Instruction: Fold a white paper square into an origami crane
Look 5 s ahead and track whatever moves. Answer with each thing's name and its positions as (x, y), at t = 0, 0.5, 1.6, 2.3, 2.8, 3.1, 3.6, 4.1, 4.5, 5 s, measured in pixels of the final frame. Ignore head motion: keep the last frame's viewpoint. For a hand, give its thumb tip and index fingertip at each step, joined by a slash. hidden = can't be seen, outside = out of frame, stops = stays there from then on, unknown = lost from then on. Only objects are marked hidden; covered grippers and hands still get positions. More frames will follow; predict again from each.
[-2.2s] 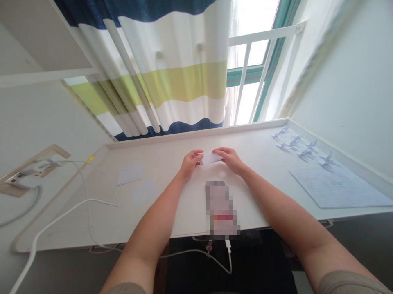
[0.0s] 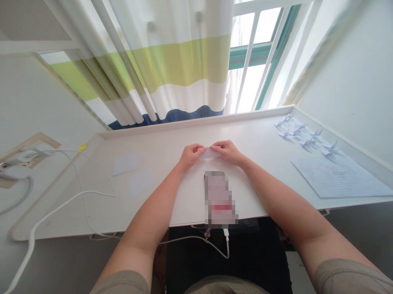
white paper square: (210, 153) (210, 152) (210, 153) (211, 156) (207, 148) (208, 153) (207, 148) (204, 144) stops
left hand: (208, 149)/(206, 151) (208, 147)/(206, 151) (208, 146)/(205, 151) (210, 149)/(207, 152) (208, 145)/(206, 149) (210, 147)/(202, 155) (210, 147)/(204, 154) (208, 145)/(204, 150) (207, 145)/(202, 152) (207, 144)/(205, 142)
right hand: (209, 147)/(210, 152) (210, 145)/(213, 152) (211, 147)/(213, 152) (208, 151)/(211, 152) (209, 144)/(212, 150) (208, 145)/(214, 154) (210, 140)/(213, 149) (207, 145)/(210, 142) (204, 150)/(206, 150) (211, 146)/(211, 147)

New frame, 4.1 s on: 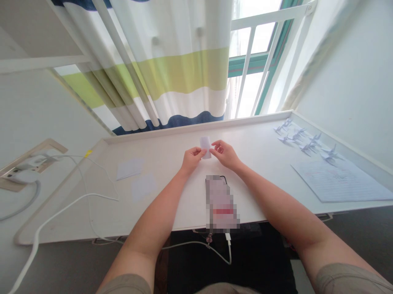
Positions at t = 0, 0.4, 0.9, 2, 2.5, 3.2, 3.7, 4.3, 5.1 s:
white paper square: (206, 149) (207, 148) (208, 148) (209, 152) (208, 154) (210, 158) (210, 158) (207, 152) (205, 149)
left hand: (209, 149)/(205, 155) (208, 149)/(203, 156) (208, 149)/(206, 147) (207, 153)/(203, 145) (209, 157)/(206, 147) (212, 152)/(207, 157) (213, 152)/(209, 160) (210, 150)/(207, 158) (207, 147)/(202, 156)
right hand: (208, 150)/(211, 147) (205, 155)/(207, 155) (212, 151)/(212, 152) (211, 152)/(210, 145) (208, 153)/(209, 155) (210, 149)/(211, 154) (209, 146)/(212, 153) (208, 149)/(213, 158) (205, 152)/(211, 158)

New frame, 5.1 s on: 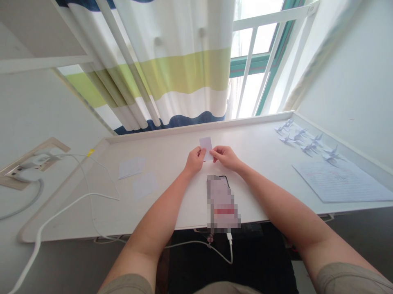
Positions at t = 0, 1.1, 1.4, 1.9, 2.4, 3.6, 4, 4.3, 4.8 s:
left hand: (208, 147)/(203, 156) (209, 148)/(205, 157) (214, 152)/(208, 160) (214, 153)/(211, 159) (213, 149)/(209, 154) (212, 154)/(206, 158) (209, 149)/(207, 156) (207, 147)/(204, 150) (206, 149)/(202, 149)
right hand: (206, 152)/(212, 158) (209, 150)/(214, 158) (212, 146)/(213, 157) (217, 141)/(215, 155) (210, 149)/(212, 157) (206, 151)/(209, 153) (214, 152)/(211, 153) (214, 149)/(212, 148) (217, 150)/(212, 149)

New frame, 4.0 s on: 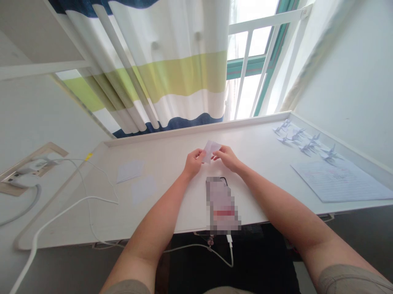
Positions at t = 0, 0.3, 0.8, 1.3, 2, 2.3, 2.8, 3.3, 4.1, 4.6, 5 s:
left hand: (208, 150)/(207, 157) (206, 148)/(203, 151) (205, 151)/(201, 150) (207, 153)/(202, 149) (204, 147)/(204, 154) (199, 145)/(202, 153) (207, 153)/(208, 153) (210, 152)/(208, 153) (206, 153)/(205, 153) (206, 151)/(204, 150) (204, 152)/(203, 150)
right hand: (213, 154)/(210, 154) (213, 150)/(211, 150) (216, 151)/(211, 150) (210, 154)/(209, 149) (209, 151)/(214, 157) (211, 147)/(216, 159) (213, 144)/(216, 156) (211, 145)/(211, 155) (214, 148)/(213, 149) (211, 152)/(211, 152) (214, 150)/(213, 148)

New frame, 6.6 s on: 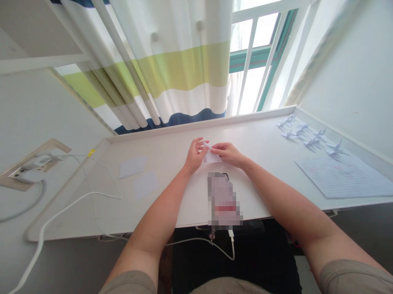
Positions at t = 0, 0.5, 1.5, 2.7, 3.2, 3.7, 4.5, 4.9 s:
white paper square: (210, 154) (213, 152) (216, 154) (215, 151) (213, 149) (211, 148) (207, 145) (206, 145)
left hand: (211, 146)/(204, 140) (214, 151)/(211, 153) (214, 152)/(214, 153) (215, 150)/(213, 155) (214, 148)/(212, 153) (211, 146)/(210, 151) (207, 143)/(206, 149) (207, 143)/(206, 148)
right hand: (209, 150)/(209, 152) (212, 144)/(211, 148) (213, 141)/(213, 145) (213, 143)/(213, 148) (212, 142)/(214, 150) (211, 144)/(214, 152) (209, 147)/(215, 155) (210, 145)/(216, 155)

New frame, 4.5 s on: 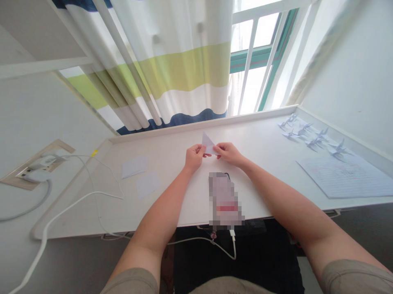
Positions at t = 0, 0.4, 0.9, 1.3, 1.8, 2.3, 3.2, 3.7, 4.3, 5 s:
white paper square: (208, 145) (208, 145) (206, 148) (204, 148) (204, 151) (203, 152) (213, 149) (210, 145) (214, 144) (208, 145)
left hand: (208, 143)/(208, 149) (208, 143)/(207, 148) (205, 141)/(204, 147) (202, 140)/(201, 148) (200, 138)/(199, 144) (194, 138)/(198, 143) (213, 148)/(211, 153) (210, 144)/(205, 153) (211, 145)/(202, 157) (208, 146)/(203, 145)
right hand: (210, 147)/(216, 155) (211, 145)/(217, 155) (210, 147)/(219, 157) (210, 148)/(219, 156) (211, 151)/(220, 158) (210, 152)/(218, 158) (214, 144)/(217, 150) (206, 156)/(209, 147) (218, 138)/(222, 149) (215, 142)/(215, 148)

